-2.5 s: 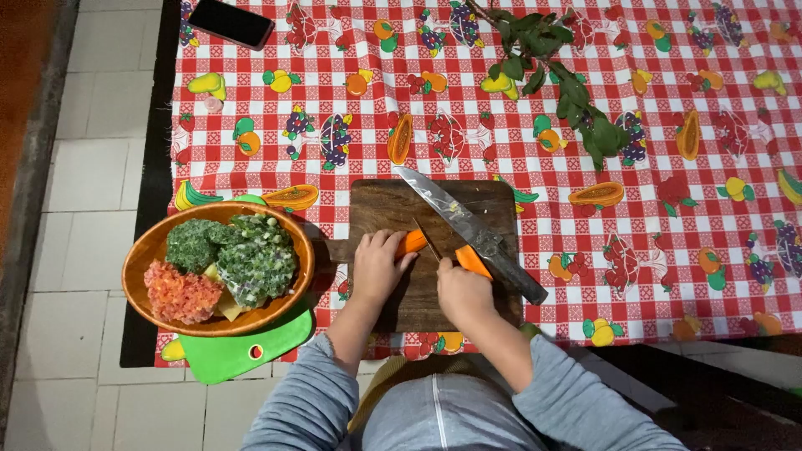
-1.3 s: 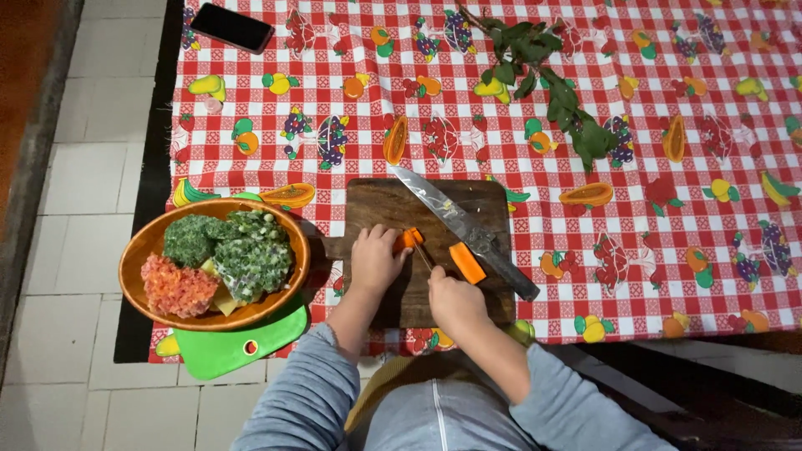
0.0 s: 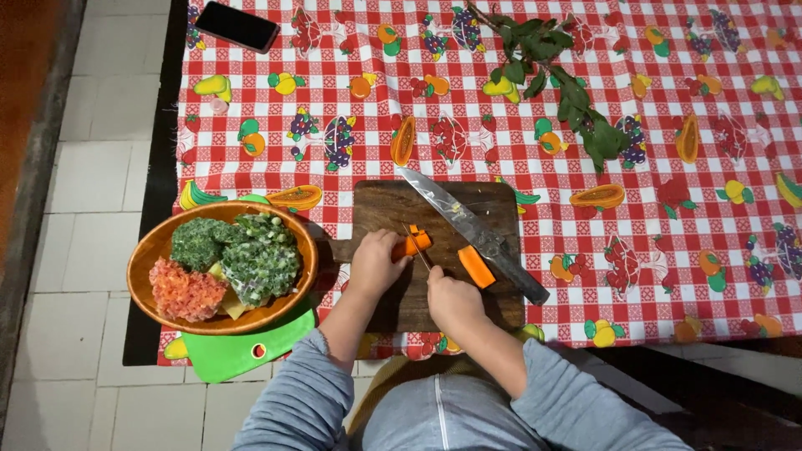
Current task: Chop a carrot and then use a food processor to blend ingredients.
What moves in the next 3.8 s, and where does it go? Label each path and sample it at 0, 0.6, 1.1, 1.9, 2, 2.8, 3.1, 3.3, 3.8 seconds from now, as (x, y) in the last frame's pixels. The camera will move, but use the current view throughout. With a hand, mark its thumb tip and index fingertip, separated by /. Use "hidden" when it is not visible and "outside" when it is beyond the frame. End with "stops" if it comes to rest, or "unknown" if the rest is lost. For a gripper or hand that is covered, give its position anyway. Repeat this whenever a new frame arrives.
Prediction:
small black-handled paring knife: (424, 257) (429, 266) (419, 259) (423, 263) (420, 261) (425, 273) (412, 260) (408, 255) (419, 276)
right hand: (434, 284)/(440, 283) (444, 298)/(448, 295) (437, 294)/(438, 285) (441, 296)/(443, 289) (435, 293)/(439, 288) (434, 302)/(446, 302) (420, 291)/(431, 291) (418, 285)/(426, 285) (434, 311)/(440, 308)

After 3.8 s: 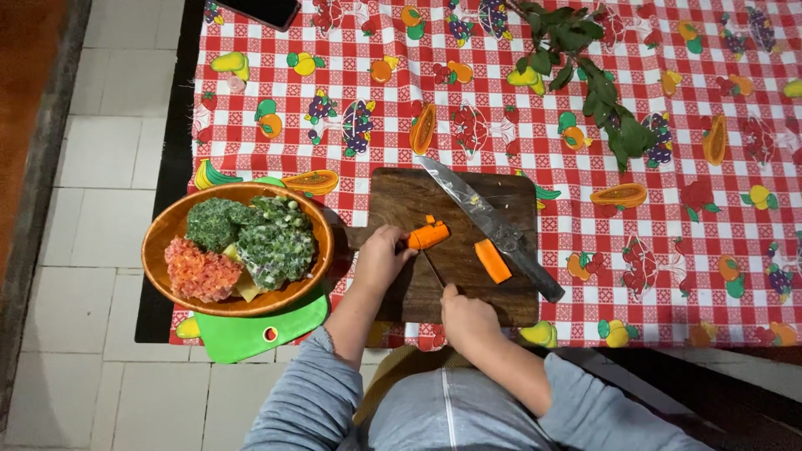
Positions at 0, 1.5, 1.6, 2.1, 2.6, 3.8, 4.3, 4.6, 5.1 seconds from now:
small black-handled paring knife: (434, 268) (479, 259) (485, 258) (478, 253) (431, 237) hidden hidden hidden hidden
orange carrot piece: (427, 236) (441, 230) (445, 227) (440, 223) (351, 208) hidden hidden hidden (241, 229)
left hand: (414, 253)/(403, 237) (456, 251)/(436, 208) (459, 239)/(439, 205) (449, 228)/(435, 211) (362, 206)/(339, 192) unknown
right hand: (448, 304)/(454, 301) (488, 292)/(499, 297) (494, 294)/(504, 298) (487, 283)/(498, 290) (446, 268)/(460, 260) (232, 23)/outside (237, 29)/outside (239, 30)/outside (303, 176)/(308, 182)

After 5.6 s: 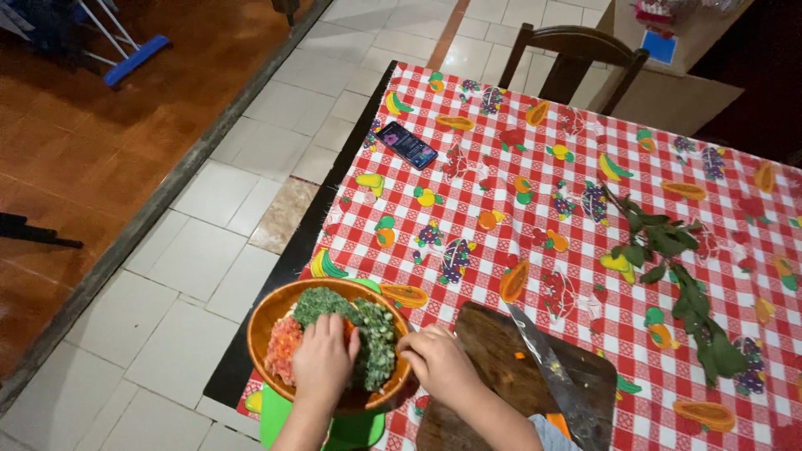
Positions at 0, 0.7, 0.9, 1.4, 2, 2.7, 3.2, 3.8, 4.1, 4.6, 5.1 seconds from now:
small black-handled paring knife: hidden (469, 357) (472, 359) (498, 393) (564, 397) (523, 361) (496, 333) (498, 336) stops
orange carrot piece: (347, 330) (343, 320) (343, 326) (340, 350) stops
orange carrot piece: (559, 426) (559, 426) (559, 426) (559, 426) (560, 441) (492, 395) (477, 371) stops
left hand: (356, 329)/(336, 326) (353, 338)/(340, 318) (356, 337)/(340, 310) (488, 398)/(487, 357) (494, 410)/(489, 358) (505, 427)/(504, 364) (488, 392)/(479, 335) stops
right hand: (401, 353)/(403, 348) (439, 401)/(442, 390) (454, 400)/(458, 391) (504, 414)/(514, 397) (549, 444)/(580, 417) (506, 394)/(504, 386) (487, 362)/(499, 359) (489, 364)/(503, 367) (490, 365)/(503, 367) (494, 361)/(503, 365) (497, 363)/(504, 364)

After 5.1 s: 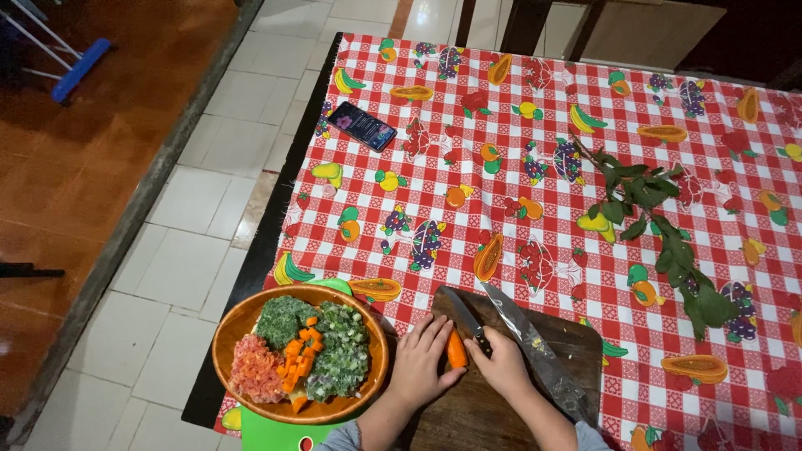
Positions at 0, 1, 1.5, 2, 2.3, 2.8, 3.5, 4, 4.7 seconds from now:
small black-handled paring knife: (467, 319) (468, 321) (469, 321) (469, 320) (478, 319) (483, 343) (467, 339) (473, 353) (482, 377)
right hand: (467, 342)/(475, 341) (468, 344)/(477, 341) (469, 345)/(477, 340) (470, 345)/(476, 339) (478, 347)/(484, 342) (485, 371)/(493, 370) (475, 374)/(483, 372) (478, 386)/(486, 383) (491, 411)/(496, 406)

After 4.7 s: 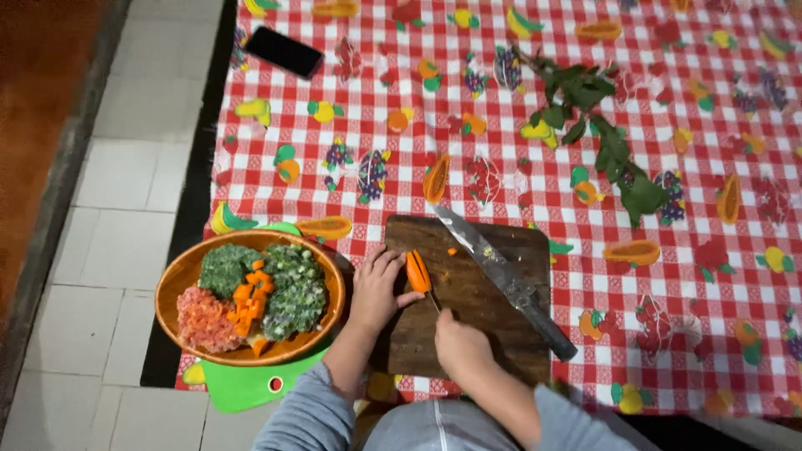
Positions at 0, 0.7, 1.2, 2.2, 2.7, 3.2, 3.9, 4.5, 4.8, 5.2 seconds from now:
small black-handled paring knife: (432, 296) (423, 274) (423, 280) (467, 287) (441, 279) (444, 289) (441, 297) (428, 281) (435, 272) (439, 253)
left hand: (421, 295)/(402, 254) (420, 295)/(402, 254) (421, 294)/(404, 252) (414, 281)/(427, 268) (421, 289)/(412, 272) (423, 287)/(414, 276) (423, 288)/(412, 274) (421, 300)/(408, 277) (423, 303)/(410, 268) (419, 301)/(406, 266)
right hand: (442, 324)/(448, 319) (428, 306)/(434, 299) (436, 318)/(438, 310) (472, 321)/(485, 325) (451, 311)/(459, 311) (456, 321)/(462, 319) (454, 328)/(459, 320) (443, 317)/(450, 314) (447, 308)/(457, 308) (444, 286)/(444, 268)

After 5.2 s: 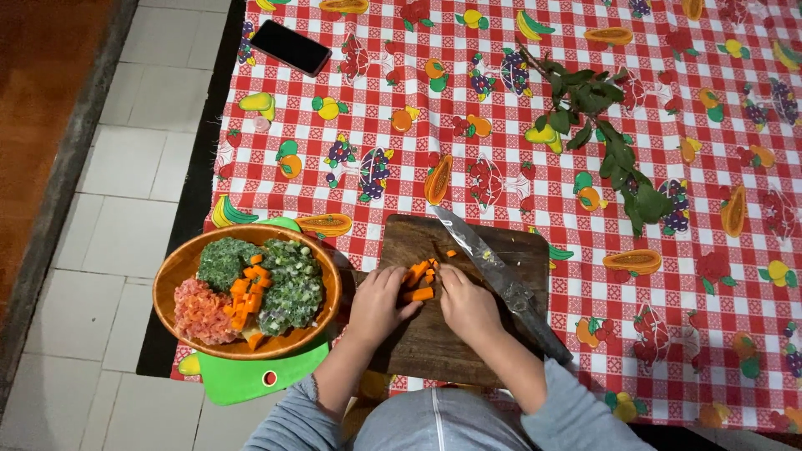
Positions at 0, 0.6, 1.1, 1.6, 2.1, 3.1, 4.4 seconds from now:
small black-handled paring knife: (439, 257) (436, 256) (448, 265) (433, 276) (431, 284) (430, 301) (413, 296)
left hand: (417, 304)/(405, 269) (413, 304)/(404, 282) (408, 296)/(402, 289) (408, 298)/(397, 281) (413, 297)/(400, 281) (413, 298)/(400, 288) (399, 301)/(393, 293)
right hand: (443, 290)/(444, 272) (437, 289)/(440, 270) (446, 298)/(452, 282) (439, 302)/(447, 300) (444, 313)/(453, 317) (449, 335)/(453, 330) (435, 333)/(439, 330)

